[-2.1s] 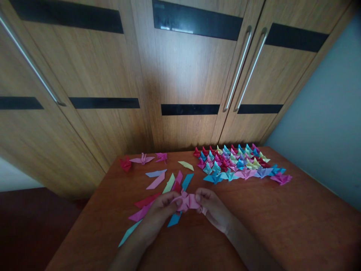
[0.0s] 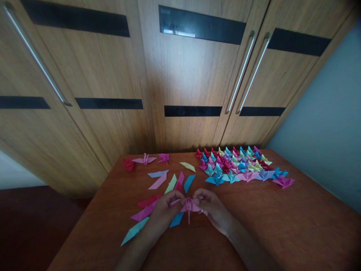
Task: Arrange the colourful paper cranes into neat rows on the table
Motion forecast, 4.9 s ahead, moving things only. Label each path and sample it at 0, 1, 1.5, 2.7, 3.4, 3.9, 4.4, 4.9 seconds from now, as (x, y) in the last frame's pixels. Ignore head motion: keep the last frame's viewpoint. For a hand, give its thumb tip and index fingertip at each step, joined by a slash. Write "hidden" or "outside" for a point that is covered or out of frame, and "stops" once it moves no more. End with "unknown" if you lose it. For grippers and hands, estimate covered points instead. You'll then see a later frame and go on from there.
light pink paper crane: (189, 205) (189, 207) (189, 206) (184, 198) (186, 199) (186, 199) (186, 197) (185, 196)

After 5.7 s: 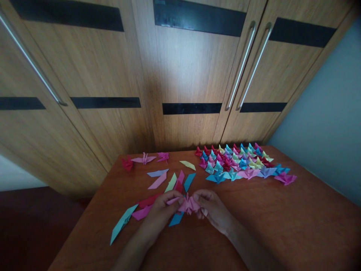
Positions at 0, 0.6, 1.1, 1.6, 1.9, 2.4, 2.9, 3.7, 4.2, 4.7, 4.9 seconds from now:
light pink paper crane: (188, 204) (186, 198) (186, 200) (181, 194) (182, 194) (192, 196) (260, 185) (267, 181) stops
left hand: (185, 199)/(185, 203) (181, 196)/(180, 197) (182, 198)/(182, 199) (177, 193)/(178, 197) (180, 194)/(180, 196) (188, 200)/(188, 205) (188, 199)/(192, 206) (187, 197)/(189, 204) (188, 198)/(190, 205) (187, 198)/(190, 205) (181, 194)/(184, 200)
right hand: (195, 196)/(194, 206) (199, 194)/(199, 200) (196, 196)/(196, 203) (202, 190)/(203, 194) (186, 215)/(189, 210) (197, 196)/(201, 206) (265, 194)/(267, 196) (271, 185)/(274, 187) (271, 183)/(274, 186) (265, 182)/(265, 184) (232, 188)/(229, 190)

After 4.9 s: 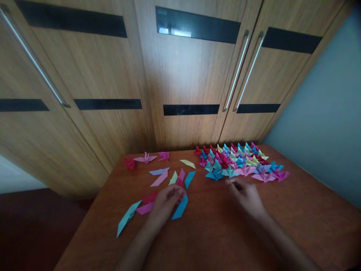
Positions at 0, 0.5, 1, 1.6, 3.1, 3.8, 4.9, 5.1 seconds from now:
magenta paper crane: (164, 156) (164, 156) (164, 156) (164, 156) (194, 187) (191, 186) (190, 196) (192, 196)
mint green flat folded paper: (128, 217) (128, 217) (136, 211) (167, 187) stops
left hand: (183, 189)/(185, 195) (143, 188)/(141, 184) (138, 212)/(140, 205) (169, 180)/(167, 171) (197, 201)/(202, 189) (185, 192)/(188, 183) (187, 194)/(190, 196) (189, 193)/(188, 198)
right hand: (229, 183)/(227, 185) (191, 194)/(192, 200) (192, 195)/(192, 201) (192, 196)/(192, 201) (199, 194)/(193, 185) (197, 186)/(195, 188) (194, 192)/(193, 200) (195, 190)/(194, 195)

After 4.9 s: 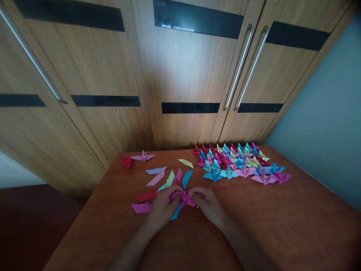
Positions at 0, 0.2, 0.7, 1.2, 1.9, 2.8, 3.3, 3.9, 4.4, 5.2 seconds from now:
magenta paper crane: (186, 197) (188, 197) (190, 194) (190, 192) (188, 190) (189, 191) (190, 196) (188, 195) (188, 187) (190, 186)
left hand: (183, 195)/(186, 197) (185, 195)/(183, 199) (184, 192)/(184, 196) (181, 189)/(179, 196) (187, 195)/(182, 196) (184, 192)/(185, 195) (185, 194)/(187, 200) (176, 194)/(176, 203) (179, 188)/(178, 197) (185, 190)/(184, 198)
right hand: (190, 193)/(189, 202) (191, 191)/(190, 196) (196, 189)/(196, 191) (199, 186)/(200, 193) (191, 191)/(190, 190) (197, 187)/(194, 188) (198, 193)/(198, 198) (205, 191)/(205, 199) (202, 179)/(204, 190) (195, 191)/(196, 197)

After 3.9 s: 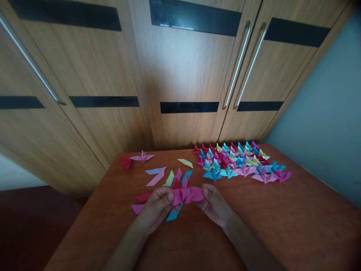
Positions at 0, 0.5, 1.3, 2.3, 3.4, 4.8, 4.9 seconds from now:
magenta paper crane: (187, 195) (187, 187) (189, 186) (251, 179) stops
left hand: (175, 195)/(175, 203) (178, 188)/(177, 197) (184, 190)/(183, 198) (182, 187)/(185, 198) (185, 190)/(188, 201) (150, 165)/(148, 156) (149, 165)/(147, 156)
right hand: (204, 191)/(205, 199) (202, 179)/(203, 190) (194, 191)/(196, 197) (253, 185)/(255, 184) (248, 183)/(249, 182) (190, 191)/(191, 195) (190, 191)/(191, 195)

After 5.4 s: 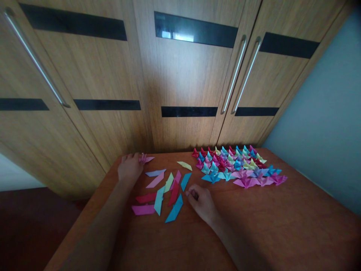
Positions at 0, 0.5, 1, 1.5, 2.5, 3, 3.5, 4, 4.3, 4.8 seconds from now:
light pink paper crane: (144, 159) (158, 164) (177, 171) (191, 189) (186, 193) (183, 195) (185, 199) (185, 201) (187, 199) (188, 195)
right hand: (189, 193)/(190, 198) (189, 193)/(190, 198) (193, 188)/(188, 194) (195, 189)/(192, 190) (193, 190)/(193, 187) (188, 199)/(187, 197) (189, 195)/(188, 201) (189, 197)/(188, 200) (192, 194)/(192, 196) (194, 189)/(196, 193)

